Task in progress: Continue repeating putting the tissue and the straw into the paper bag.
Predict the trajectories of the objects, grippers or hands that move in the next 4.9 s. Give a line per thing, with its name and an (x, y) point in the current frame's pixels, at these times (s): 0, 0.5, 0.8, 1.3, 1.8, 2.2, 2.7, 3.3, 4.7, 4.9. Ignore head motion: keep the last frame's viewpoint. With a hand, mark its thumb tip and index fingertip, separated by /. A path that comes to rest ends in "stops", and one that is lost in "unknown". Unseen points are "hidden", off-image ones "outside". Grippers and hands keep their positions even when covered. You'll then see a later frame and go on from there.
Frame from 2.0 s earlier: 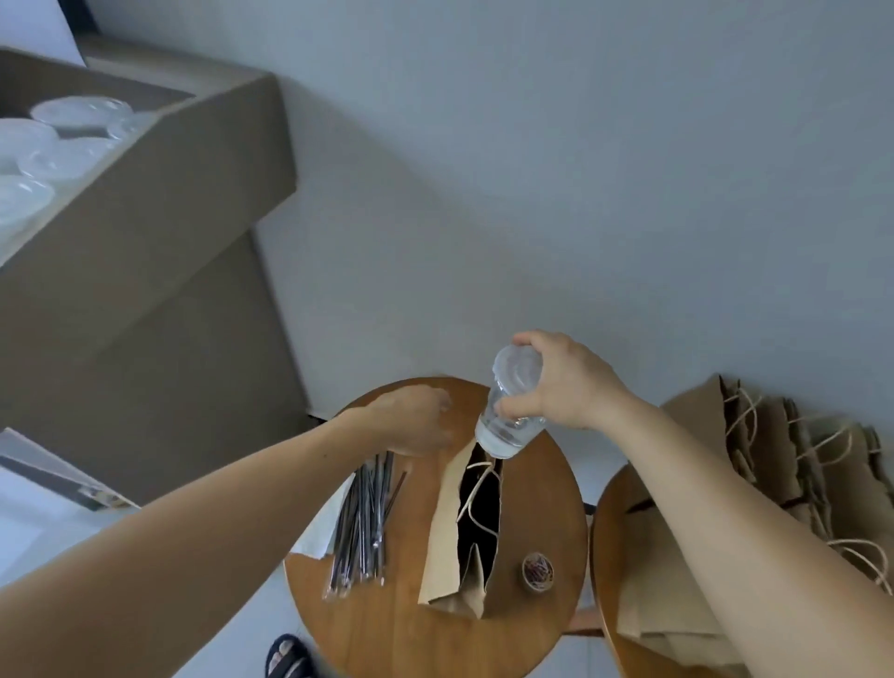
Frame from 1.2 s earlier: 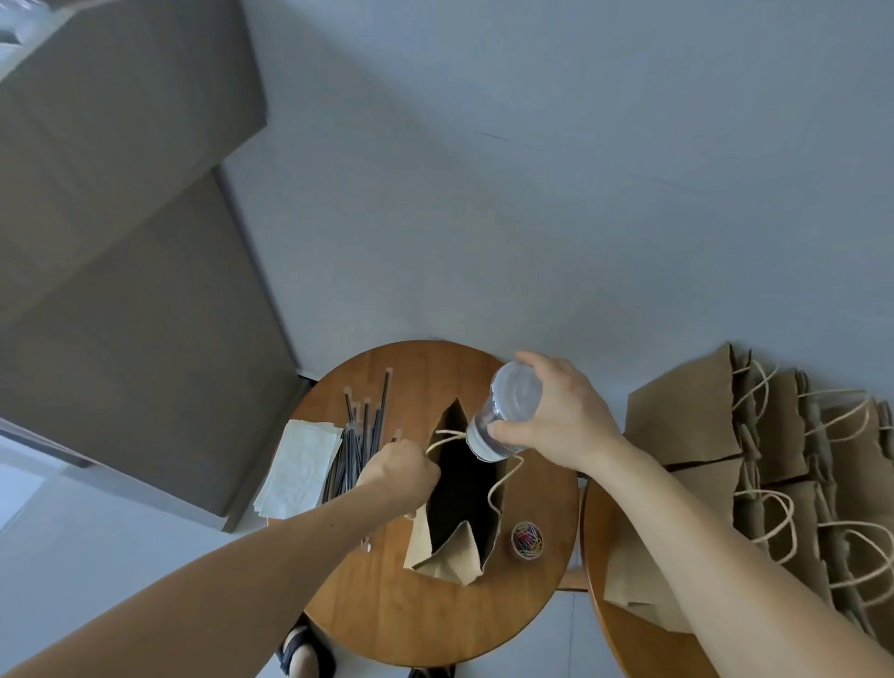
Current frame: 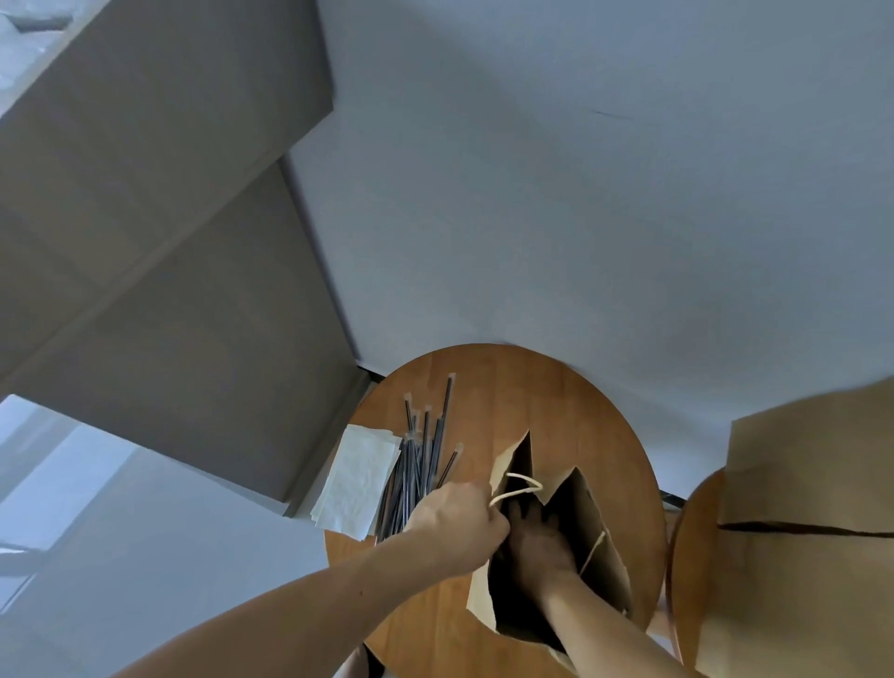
brown paper bag: (545, 552) (527, 544) (527, 544) (527, 544) (527, 544) (527, 544) (527, 544) (527, 544) (524, 539) (518, 545)
white tissue: (356, 481) (356, 481) (356, 481) (356, 481) (354, 472) (371, 474) (369, 462) (418, 391) (615, 388) (583, 405)
wrapped black straw: hidden hidden hidden hidden hidden hidden (435, 490) (415, 404) (594, 401) (568, 422)
left hand: (491, 504)/(482, 522) (486, 547)/(493, 501) (379, 411)/(374, 425) (332, 444)/(341, 441) (343, 442)/(342, 434) (365, 461)/(367, 466) (362, 446)/(367, 450) (420, 387)/(426, 387) (549, 580)/(515, 542) (518, 520)/(498, 535)
right hand: (505, 542)/(511, 499) (566, 472)/(567, 500) (416, 419)/(413, 440) (366, 484)/(377, 502) (367, 488)/(372, 486) (398, 472)/(401, 479) (432, 488)/(436, 483) (406, 443)/(416, 434) (590, 394)/(596, 411) (566, 415)/(575, 419)

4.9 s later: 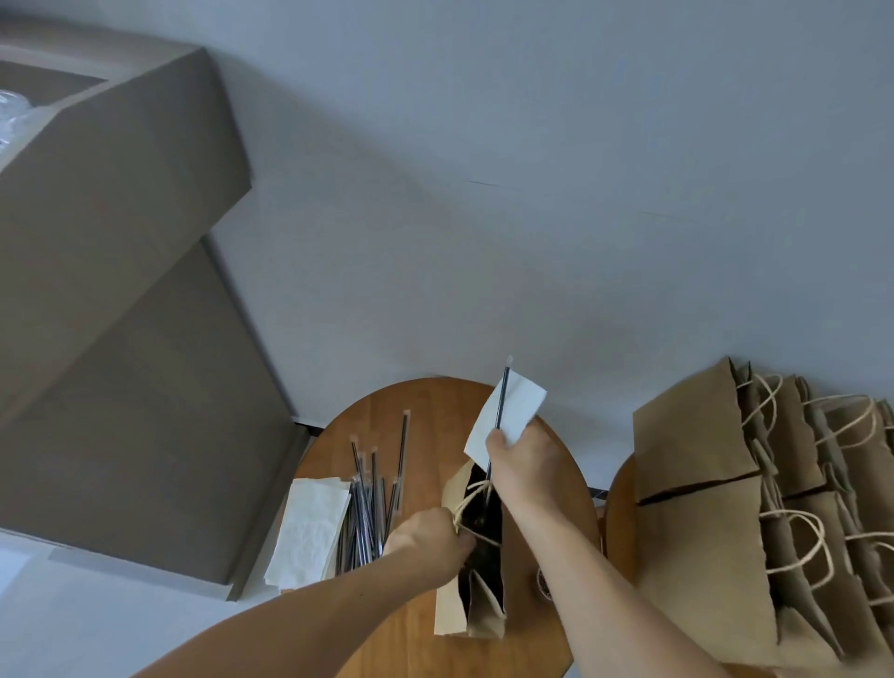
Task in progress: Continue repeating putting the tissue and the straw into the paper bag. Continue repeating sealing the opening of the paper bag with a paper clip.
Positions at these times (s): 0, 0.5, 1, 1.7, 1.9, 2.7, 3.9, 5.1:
brown paper bag: (472, 556) (490, 557) (485, 544) (486, 547) (486, 547) (473, 553) (492, 516) (499, 510)
white tissue: (504, 417) (494, 491) (467, 551) hidden hidden hidden hidden hidden
wrapped black straw: (496, 433) (482, 495) (470, 557) (465, 519) (464, 522) hidden hidden hidden
left hand: (466, 529)/(452, 548) (443, 525)/(445, 556) (434, 515)/(435, 551) (440, 516)/(437, 550) (443, 517)/(439, 551) (507, 602)/(477, 520) (476, 478)/(467, 489) (477, 471)/(479, 478)
right hand: (493, 428)/(501, 430) (492, 524)/(496, 514) (466, 525)/(463, 540) (470, 527)/(467, 539) (473, 524)/(472, 531) (504, 509)/(483, 531) (532, 471)/(530, 459) (558, 575)/(565, 574)

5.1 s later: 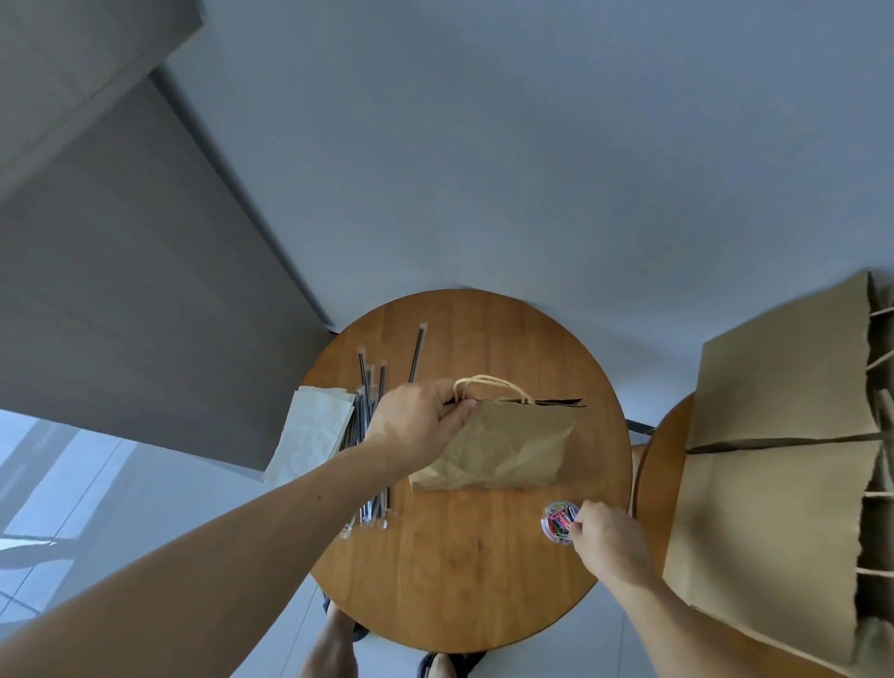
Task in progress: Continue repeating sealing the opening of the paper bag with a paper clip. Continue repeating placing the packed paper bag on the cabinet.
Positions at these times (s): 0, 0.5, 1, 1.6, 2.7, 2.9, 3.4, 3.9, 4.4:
brown paper bag: (496, 443) (491, 443) (464, 451) (466, 450) (468, 449) (469, 449) (476, 452) stops
red paper clip: (570, 524) (517, 454) (488, 406) (492, 402) (482, 389) (483, 391) (483, 409) (474, 419) (471, 401)
left hand: (468, 397)/(471, 406) (472, 394)/(469, 406) (470, 395)/(471, 402) (471, 393)/(472, 400) (469, 393)/(469, 397) (470, 394)/(471, 400) (469, 400)/(467, 408) (425, 432)/(417, 373) (392, 423)/(394, 444)
right hand: (569, 518)/(580, 517) (527, 463)/(512, 449) (483, 416)/(494, 419) (491, 408)/(502, 412) (491, 388)/(486, 380) (488, 389)/(487, 381) (484, 402)/(495, 401) (559, 410)/(590, 362) (557, 408)/(552, 408)

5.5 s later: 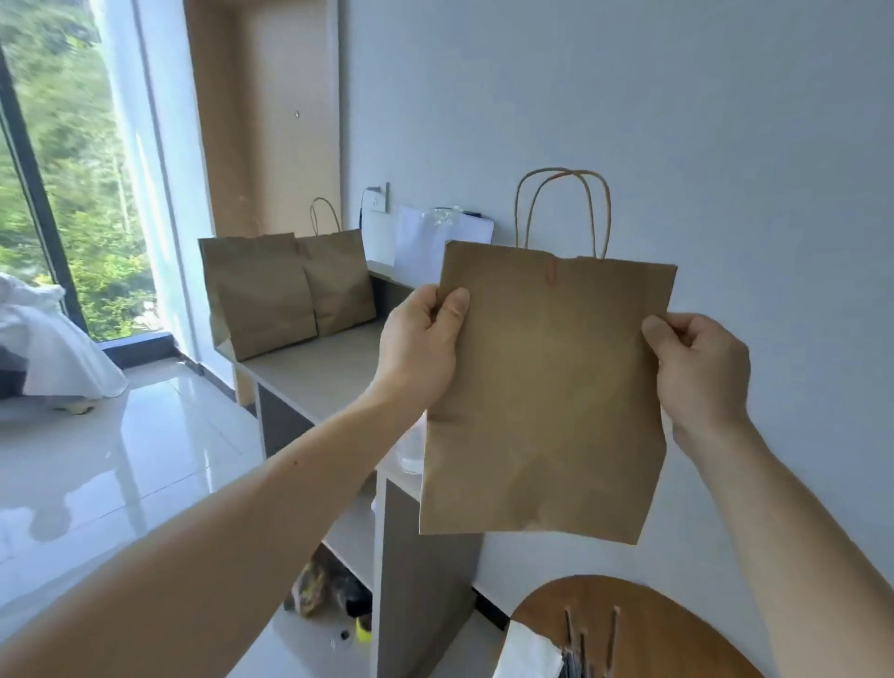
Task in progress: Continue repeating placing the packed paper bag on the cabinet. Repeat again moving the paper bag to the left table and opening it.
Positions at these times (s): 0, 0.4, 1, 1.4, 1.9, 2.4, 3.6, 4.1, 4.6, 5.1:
brown paper bag: (545, 391) (408, 269) (334, 267) (327, 282) (344, 283) (352, 288) (384, 293) stops
red paper clip: (550, 273) (402, 168) (336, 202) (341, 237) (356, 249) (361, 253) hidden hidden hidden hidden
left hand: (458, 285)/(452, 320) (318, 177)/(320, 208) (283, 214)/(277, 238) (299, 251)/(279, 264) (325, 263)/(307, 269) (330, 266)/(318, 273) (602, 356)/(618, 338) (883, 596)/(888, 570) outside outside
right hand: (647, 317)/(644, 321) (488, 205)/(481, 210) (394, 227)/(392, 227) (382, 248)/(378, 248) (389, 252)/(381, 253) (390, 256)/(387, 256) (636, 399)/(654, 396) outside outside outside

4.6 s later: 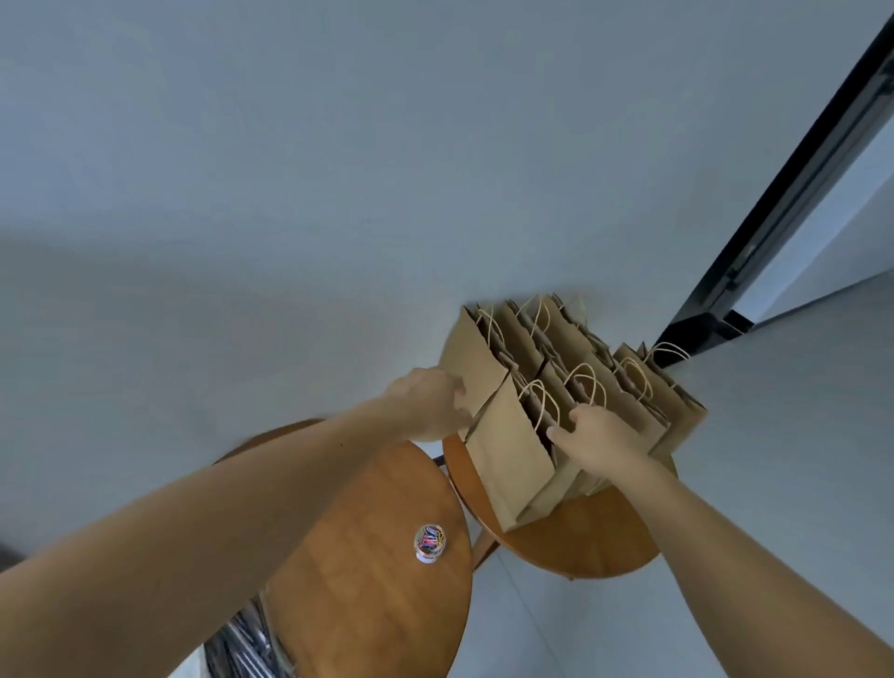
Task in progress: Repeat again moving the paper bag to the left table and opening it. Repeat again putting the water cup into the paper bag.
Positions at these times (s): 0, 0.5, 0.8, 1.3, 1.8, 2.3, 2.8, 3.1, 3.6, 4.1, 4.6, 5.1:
brown paper bag: (517, 450) (518, 452) (517, 450) (358, 494) (310, 538) (320, 514) (333, 501) (321, 506) stops
left hand: (469, 409)/(464, 388) (475, 436)/(463, 421) (469, 424)/(456, 411) (331, 477)/(321, 465) (291, 543)/(279, 521) (301, 516)/(291, 528) (289, 516)/(283, 535) (309, 517)/(279, 502) (121, 405)/(80, 374) unknown
right hand: (554, 427)/(574, 432) (554, 432)/(564, 445) (541, 410)/(554, 419) (376, 463)/(383, 471) (307, 533)/(330, 528) (344, 495)/(360, 500) (359, 492)/(371, 491) (362, 488)/(366, 448) (218, 379)/(211, 348) outside unknown

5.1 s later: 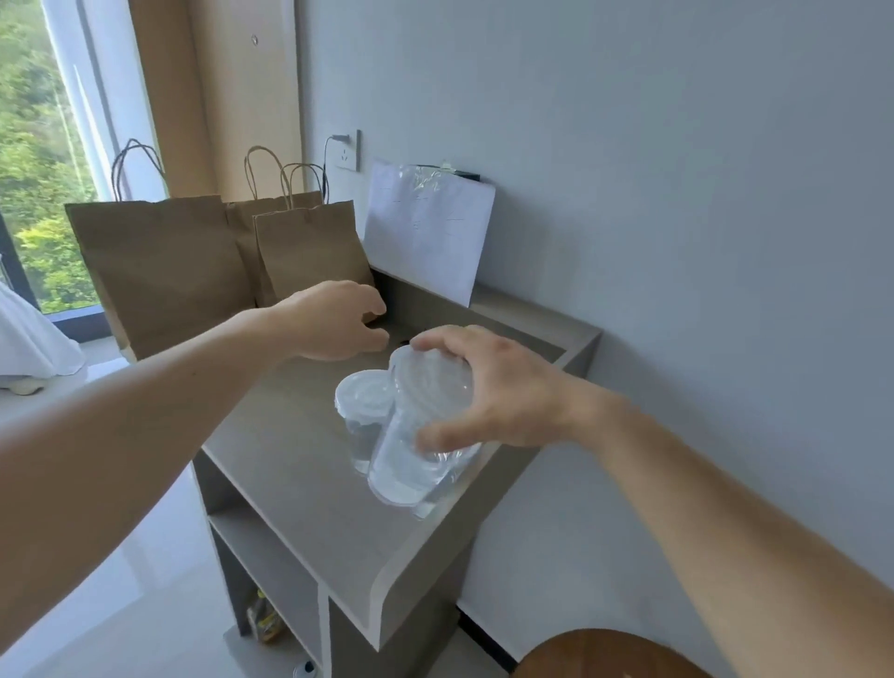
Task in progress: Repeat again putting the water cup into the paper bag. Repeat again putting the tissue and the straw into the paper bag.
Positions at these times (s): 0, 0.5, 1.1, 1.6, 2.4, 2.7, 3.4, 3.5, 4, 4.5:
clear lidded plastic cup: (419, 424) (861, 557) outside outside outside outside outside outside outside hidden
left hand: (385, 335)/(379, 312) (709, 473)/(697, 432) outside outside outside outside outside outside outside outside
right hand: (417, 445)/(409, 343) (864, 568)/(847, 452) outside outside/(888, 672) outside outside outside outside outside outside

